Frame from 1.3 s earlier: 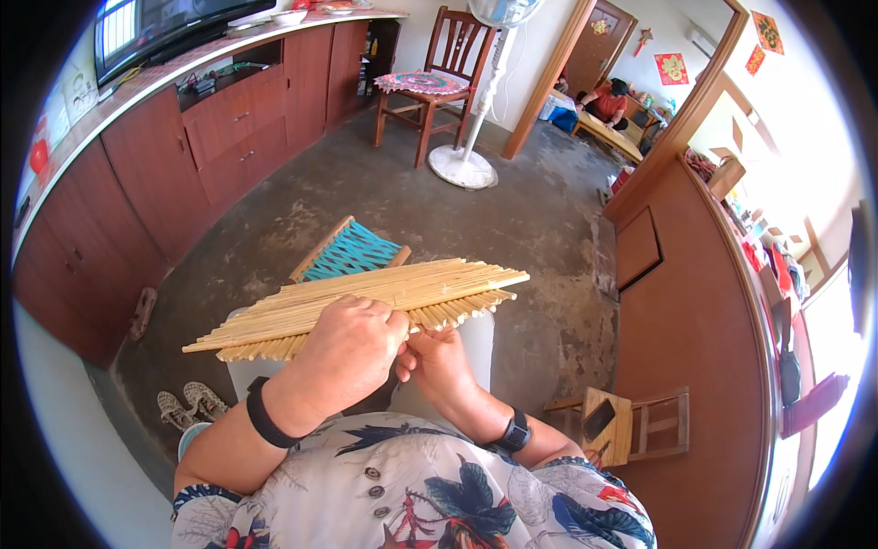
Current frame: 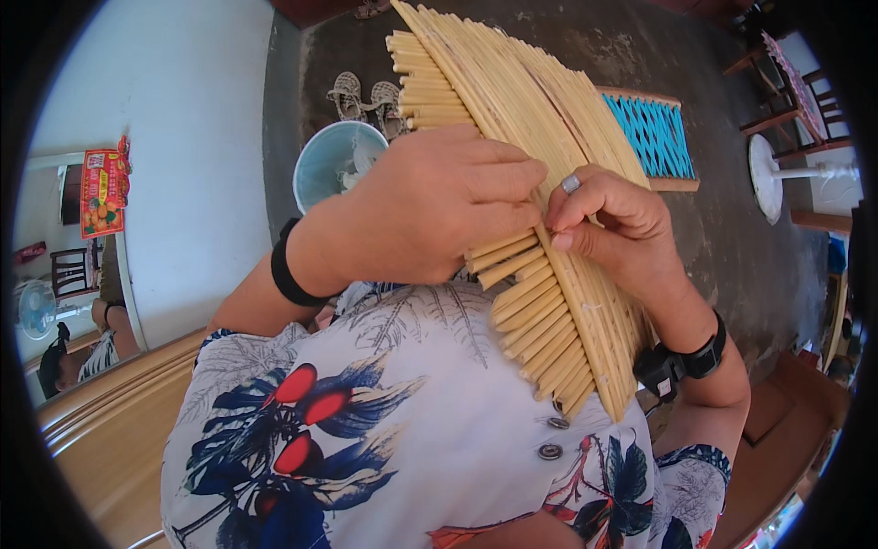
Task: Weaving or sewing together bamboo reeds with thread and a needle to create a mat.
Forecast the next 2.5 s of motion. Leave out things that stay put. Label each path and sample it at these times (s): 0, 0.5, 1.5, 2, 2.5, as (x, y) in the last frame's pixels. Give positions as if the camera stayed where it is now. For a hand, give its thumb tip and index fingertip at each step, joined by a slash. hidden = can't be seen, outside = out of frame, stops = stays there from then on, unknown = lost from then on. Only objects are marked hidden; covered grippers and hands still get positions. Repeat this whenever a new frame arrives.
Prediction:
bamboo reed mat: (549, 154) (549, 162) (550, 172) (545, 171) (554, 173)
sewing needle with thread: (546, 228) (544, 232) (544, 235) (565, 229) (589, 231)
right hand: (549, 240)/(559, 231) (545, 238)/(564, 235) (542, 244)/(557, 238) (553, 237)/(563, 219) (599, 220)/(618, 208)

